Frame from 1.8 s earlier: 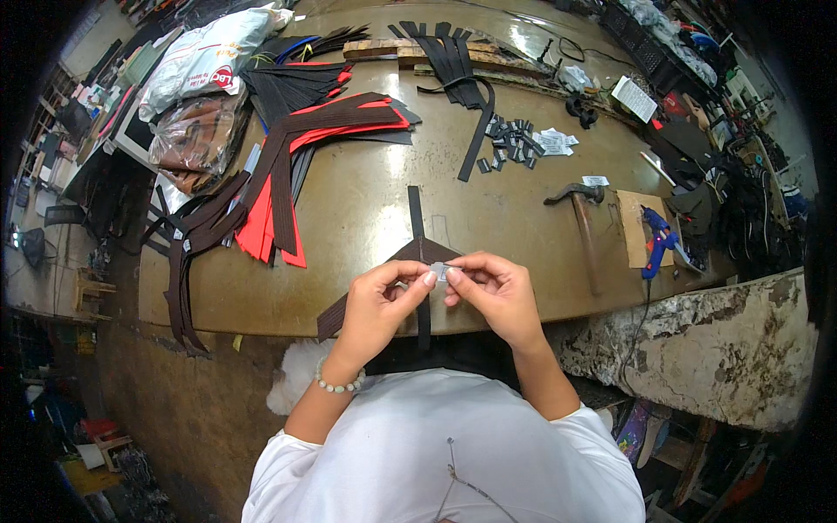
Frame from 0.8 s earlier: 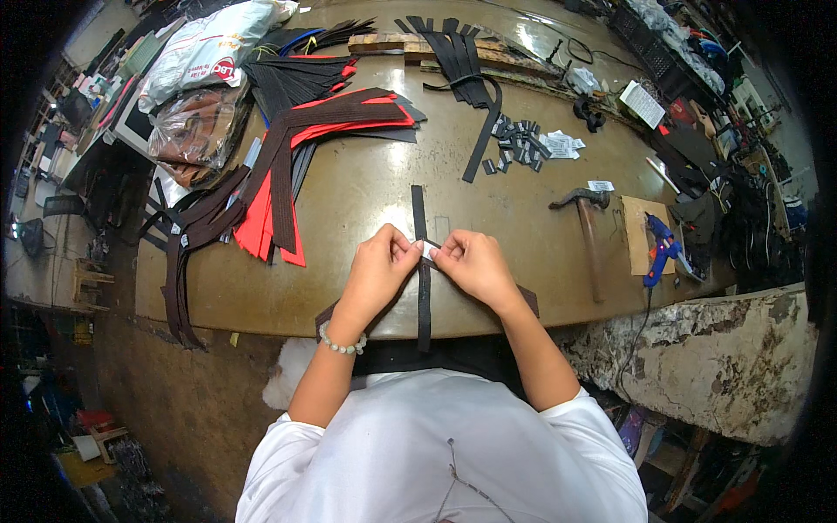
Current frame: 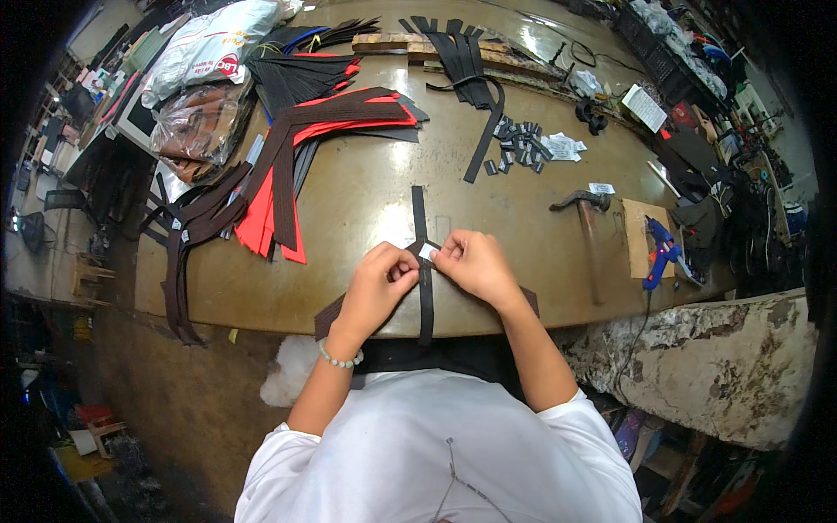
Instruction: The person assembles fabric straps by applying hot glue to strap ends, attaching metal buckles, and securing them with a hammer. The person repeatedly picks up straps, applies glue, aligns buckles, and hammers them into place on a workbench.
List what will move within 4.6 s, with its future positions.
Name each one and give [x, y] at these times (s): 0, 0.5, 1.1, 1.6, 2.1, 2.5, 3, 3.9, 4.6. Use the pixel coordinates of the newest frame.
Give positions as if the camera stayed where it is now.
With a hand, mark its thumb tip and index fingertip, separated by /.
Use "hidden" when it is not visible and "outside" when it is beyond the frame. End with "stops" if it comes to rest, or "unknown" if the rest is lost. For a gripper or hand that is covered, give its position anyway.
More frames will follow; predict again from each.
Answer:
brown V-shaped strap with black strip attached: [424, 259] [421, 256] [419, 257] [411, 256] [410, 263] [409, 261] [415, 265] [323, 115] hidden
small white printed label: [428, 252] [432, 253] [428, 260] [418, 259] [422, 265] [422, 265] [415, 265] hidden hidden
wooden-handled hammer: [587, 230] [587, 230] [587, 230] [587, 230] [583, 216] [441, 274] [604, 230] [595, 237] [589, 237]
left hand: [417, 276]/[412, 266] [418, 262]/[408, 256] [417, 265]/[416, 243] [407, 266]/[407, 242] [366, 262]/[373, 241] [365, 259]/[370, 245] [414, 260]/[403, 247] [287, 148]/[283, 135] [429, 187]/[427, 172]
right hand: [433, 257]/[447, 259] [433, 255]/[431, 243] [442, 172]/[431, 156] [444, 290]/[422, 267] [570, 249]/[568, 260] [450, 290]/[470, 290] [598, 243]/[608, 248] [594, 247]/[612, 252] [589, 252]/[607, 258]

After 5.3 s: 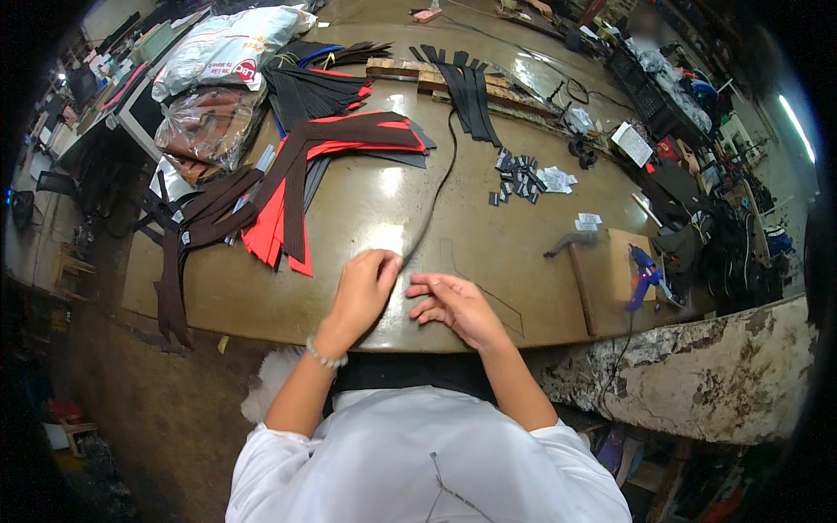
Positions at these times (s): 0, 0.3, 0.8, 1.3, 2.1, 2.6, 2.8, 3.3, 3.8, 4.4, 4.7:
blue hot glue gun: [645, 273] [645, 273] [645, 273] [645, 273] [581, 234] [472, 253] [471, 240] [602, 219] [643, 275] stops
long black fabric strip: [437, 196] [437, 227] [431, 257] [421, 245] [421, 238] stops
brown V-shaped strap: [301, 131] [301, 131] [301, 131] [301, 131] [301, 131] [301, 131] [301, 131] [301, 131] [301, 135] [461, 97] [429, 224]
left hand: [397, 261]/[393, 260] [407, 293]/[413, 295] [417, 340]/[405, 339] [420, 351]/[422, 325] [422, 356]/[420, 323] [422, 358]/[422, 324] [422, 357]/[422, 324] [421, 348]/[416, 304] [307, 140]/[293, 133] [426, 111]/[421, 91] [407, 242]/[412, 223]
right hand: [433, 276]/[412, 277] [423, 269]/[409, 268] [436, 210]/[431, 210] [426, 158]/[439, 146] [579, 254]/[593, 238] [473, 269]/[485, 239] [472, 255]/[485, 224] [598, 238]/[608, 223] [626, 315]/[630, 340] [535, 213]/[565, 162] [443, 233]/[442, 217]

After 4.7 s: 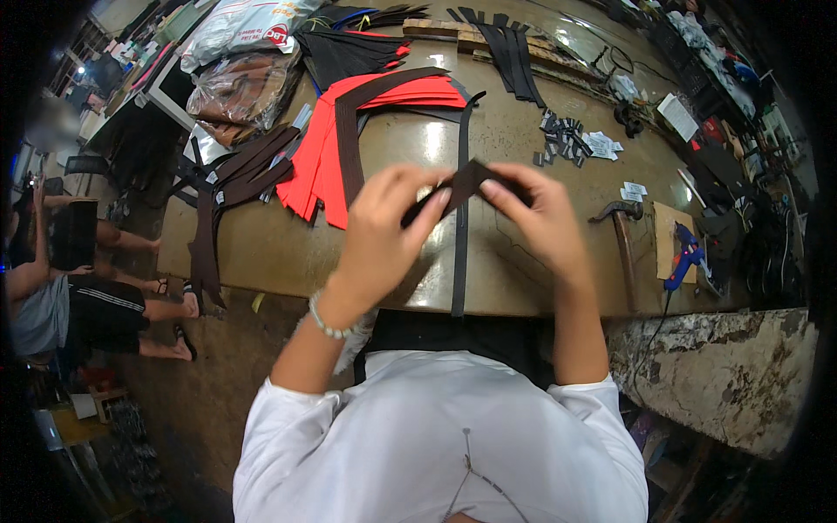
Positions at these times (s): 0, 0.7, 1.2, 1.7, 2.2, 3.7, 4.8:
blue hot glue gun: [685, 252] [685, 252] [685, 252] [688, 243] [573, 201] [694, 265] [694, 265]
brown V-shaped strap: [471, 177] [464, 206] [464, 203] [478, 208] stops
left hand: [447, 195]/[453, 174] [454, 317]/[456, 298] [458, 319]/[456, 299] [443, 232]/[448, 217] [443, 234]/[449, 217] [408, 512]/[437, 511] [436, 467]/[453, 449]
right hand: [486, 188]/[485, 172] [473, 215]/[475, 200] [472, 217]/[470, 201] [658, 232]/[662, 251] [583, 214]/[594, 199] [625, 208]/[625, 205] [537, 167]/[541, 160]

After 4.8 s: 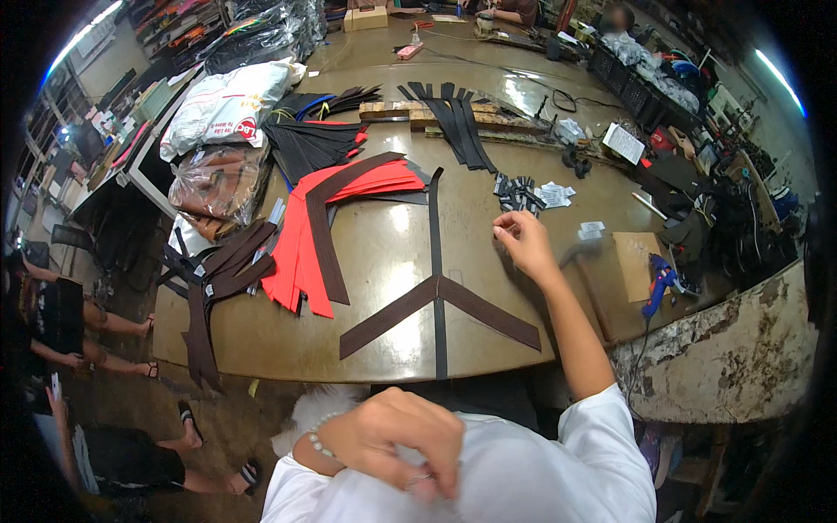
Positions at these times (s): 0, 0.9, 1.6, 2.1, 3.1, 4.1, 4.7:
wooden-handled hammer: [585, 278] [585, 278] [585, 278] [585, 278] [585, 278] [574, 266] [472, 289]
long black fabric strip: [435, 261] [435, 261] [435, 261] [440, 282] [442, 275] [433, 252] [433, 252]
brown V-shaped strap: [438, 286] [438, 286] [438, 286] [438, 286] [440, 302] stops
small black folded tag: [498, 231] [453, 312] [456, 302] [450, 301] stops
left hand: [435, 504]/[448, 489] [416, 334]/[424, 317] [416, 337]/[424, 319] [436, 373]/[443, 337] [440, 314]/[425, 298] [429, 315]/[426, 296] [406, 324]/[407, 307]
right hand: [496, 230]/[499, 222] [459, 312]/[459, 304] [457, 305]/[458, 293] [450, 304]/[454, 294] [434, 279]/[439, 271] [566, 277]/[582, 259] [464, 314]/[483, 314]

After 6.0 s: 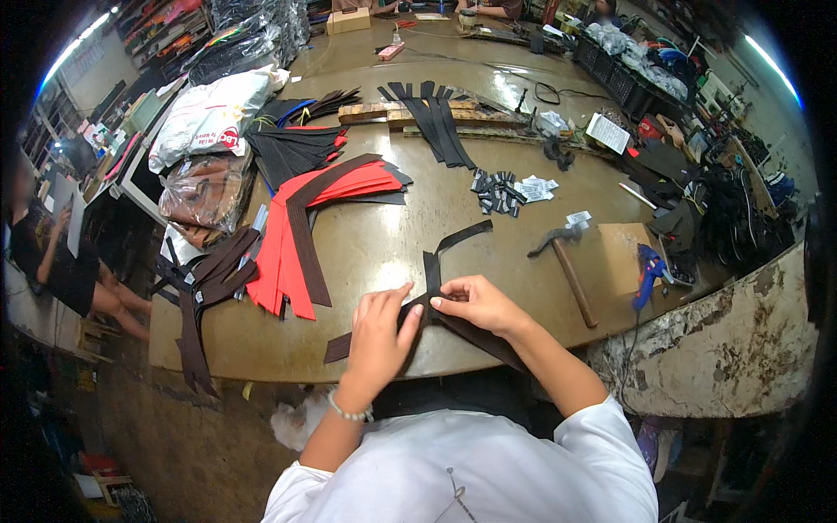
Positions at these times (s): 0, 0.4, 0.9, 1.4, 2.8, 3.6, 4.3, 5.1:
blue hot glue gun: [650, 271] [650, 271] [650, 271] [650, 271] [468, 257] [543, 260] [646, 268] [646, 268]
long black fabric strip: [433, 275] [437, 255] [421, 316] stops
small white printed label: hidden hidden hidden hidden hidden hidden [576, 218] [527, 229]
left hand: [422, 311]/[417, 298] [412, 309]/[408, 304] [409, 311]/[406, 301] [417, 320]/[424, 300] [408, 317]/[416, 297] [407, 315]/[413, 296] [407, 314]/[400, 292] [406, 296]/[404, 279]
right hand: [431, 306]/[432, 307] [425, 277]/[415, 235] [429, 311]/[418, 296] [442, 339]/[430, 330] [463, 271]/[478, 241] [553, 273]/[555, 267] [581, 216]/[580, 206] [534, 248]/[534, 238]

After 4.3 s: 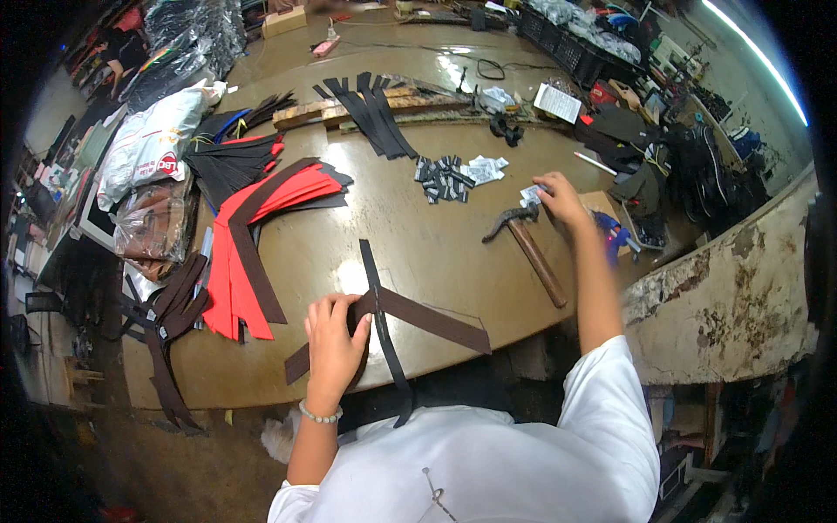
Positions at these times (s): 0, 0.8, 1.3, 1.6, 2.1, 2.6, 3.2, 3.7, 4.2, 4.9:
small white printed label: [532, 194] [477, 215] [383, 333] [374, 345] [410, 321] [395, 307] [389, 325] [393, 329] [375, 304] [372, 302]
left hand: [364, 319]/[354, 298] [357, 303]/[354, 285] [379, 334]/[376, 327] [351, 315]/[352, 318] [304, 315]/[306, 297] [387, 325]/[387, 307] [387, 330]/[382, 320] [386, 331]/[386, 326] [367, 309]/[360, 310] [365, 307]/[357, 302]
right hand: [537, 191]/[534, 181] [486, 234]/[486, 223] [399, 340]/[401, 327] [394, 362]/[396, 350] [426, 322]/[426, 310] [398, 328]/[392, 313] [402, 325]/[394, 316] [401, 330]/[394, 323] [381, 301]/[386, 301] [377, 299]/[391, 295]

